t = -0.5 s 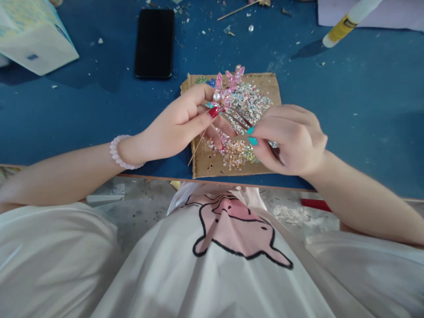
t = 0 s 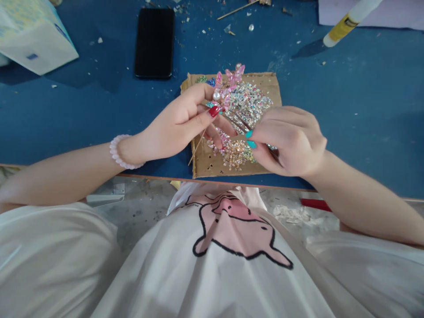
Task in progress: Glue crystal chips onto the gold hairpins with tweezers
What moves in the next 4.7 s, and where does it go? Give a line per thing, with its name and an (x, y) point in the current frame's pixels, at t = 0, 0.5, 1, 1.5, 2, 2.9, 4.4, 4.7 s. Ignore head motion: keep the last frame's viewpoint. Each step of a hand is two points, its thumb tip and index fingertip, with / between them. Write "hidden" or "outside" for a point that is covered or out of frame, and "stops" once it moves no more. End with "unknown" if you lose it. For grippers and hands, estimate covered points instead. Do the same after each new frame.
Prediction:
metal tweezers: (250, 133) (249, 136) (244, 141) (241, 145) (248, 144) (251, 147) stops
left hand: (218, 112)/(229, 105) (218, 112)/(222, 112) (223, 111)/(225, 111) (222, 111)/(227, 109) (223, 113)/(223, 105) (232, 126)/(224, 101) stops
right hand: (252, 137)/(246, 147) (252, 141)/(244, 148) (241, 147)/(237, 147) (238, 151)/(233, 147) (241, 149)/(235, 146) stops

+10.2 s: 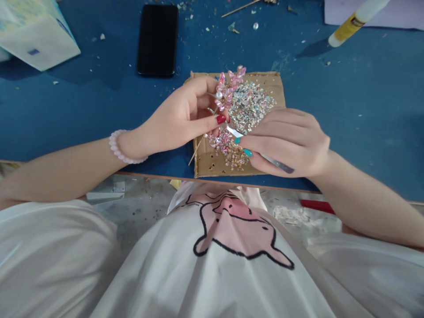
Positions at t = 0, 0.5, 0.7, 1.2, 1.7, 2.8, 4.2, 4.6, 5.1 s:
metal tweezers: (258, 148) (259, 145) (258, 145) (257, 146) (258, 146) (256, 146) (283, 129) stops
left hand: (229, 122)/(230, 99) (233, 121)/(232, 99) (233, 121)/(232, 99) (230, 118)/(229, 100) (226, 125)/(234, 98) (222, 132)/(228, 103) (229, 133)/(228, 101) (230, 131)/(227, 100) (230, 128)/(227, 101)
right hand: (247, 148)/(240, 147) (248, 146)/(241, 145) (249, 147)/(240, 144) (250, 147)/(242, 145) (251, 147)/(244, 146) (249, 145)/(244, 146) (261, 142)/(265, 128) (263, 141)/(264, 131) (264, 140)/(262, 131)

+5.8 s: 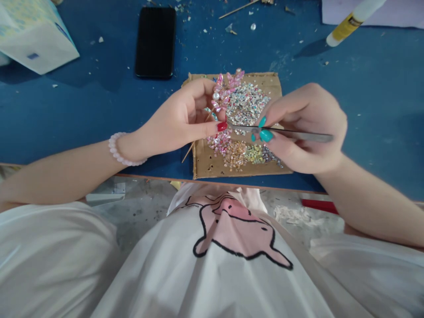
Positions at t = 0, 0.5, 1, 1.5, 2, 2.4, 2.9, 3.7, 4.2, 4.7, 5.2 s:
metal tweezers: (279, 132) (280, 133) (282, 131) (292, 116) (283, 113) (282, 116) (282, 118) (283, 112) (282, 110) stops
left hand: (227, 131)/(224, 103) (226, 132)/(225, 103) (227, 134)/(224, 103) (230, 132)/(225, 109) (229, 136)/(225, 110) (227, 141)/(227, 110) (223, 132)/(230, 108) (223, 130)/(226, 108) (222, 132)/(229, 105) (224, 135)/(228, 105) (226, 135)/(228, 107)
right hand: (263, 140)/(261, 132) (261, 141)/(259, 133) (264, 141)/(260, 130) (273, 132)/(276, 106) (267, 128)/(264, 110) (268, 125)/(260, 114) (265, 124)/(260, 116) (267, 117)/(260, 112) (266, 115)/(262, 109) stops

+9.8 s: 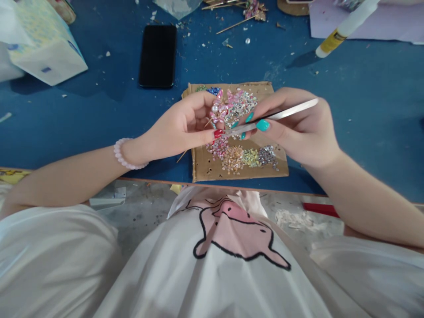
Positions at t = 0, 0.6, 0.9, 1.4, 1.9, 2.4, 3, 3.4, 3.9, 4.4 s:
right hand: (255, 126)/(252, 120) (253, 128)/(250, 124) (253, 129)/(251, 125) (253, 128)/(250, 124) (255, 127)/(251, 125) (251, 130)/(248, 125) (252, 130)/(249, 123) (251, 129)/(247, 124) (250, 132)/(246, 125) (249, 134)/(245, 125)

